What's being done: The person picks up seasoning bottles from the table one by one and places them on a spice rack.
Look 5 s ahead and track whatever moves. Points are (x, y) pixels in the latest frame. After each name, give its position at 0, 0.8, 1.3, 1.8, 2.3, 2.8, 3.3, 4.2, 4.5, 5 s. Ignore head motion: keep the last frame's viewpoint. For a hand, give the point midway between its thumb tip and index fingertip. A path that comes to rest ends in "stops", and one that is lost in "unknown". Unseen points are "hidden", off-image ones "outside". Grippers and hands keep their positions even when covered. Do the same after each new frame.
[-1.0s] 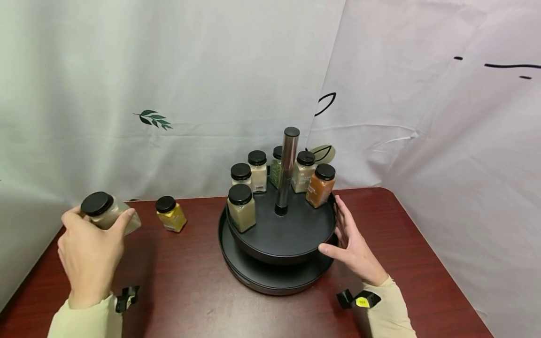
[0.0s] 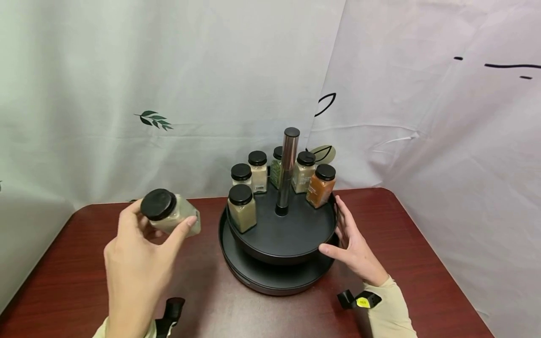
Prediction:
off-white spice jar with black lid: (171, 213) (229, 216) (252, 222) (264, 225) stops
left hand: (165, 211) (228, 215) (251, 220) (264, 222) (267, 225) (268, 224) (268, 223) (237, 225) (217, 219) (187, 217)

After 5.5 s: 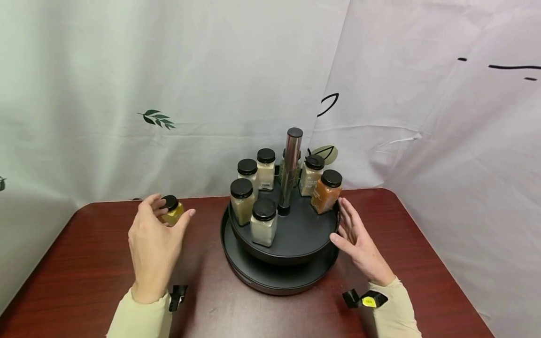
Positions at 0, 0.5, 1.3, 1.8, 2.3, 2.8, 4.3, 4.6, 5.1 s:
yellow spice jar with black lid: (172, 211) (172, 211) (175, 216) (176, 221) (176, 221) (176, 222) (221, 236) (247, 240) (282, 246)
black two-tier rotating spice rack: (282, 231) (289, 231) (293, 232) (307, 234) (324, 236) stops
left hand: (169, 204) (159, 213) (160, 216) (159, 222) (156, 223) (159, 224) (184, 231) (204, 234) (241, 242)

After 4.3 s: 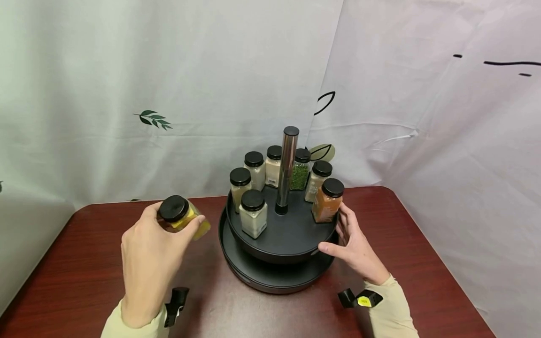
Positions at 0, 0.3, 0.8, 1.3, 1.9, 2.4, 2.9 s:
yellow spice jar with black lid: (183, 217) (198, 222) (226, 230) (257, 227) (280, 223) (290, 224) (293, 217)
left hand: (178, 216) (194, 221) (227, 233) (259, 227) (282, 223) (289, 224) (292, 218)

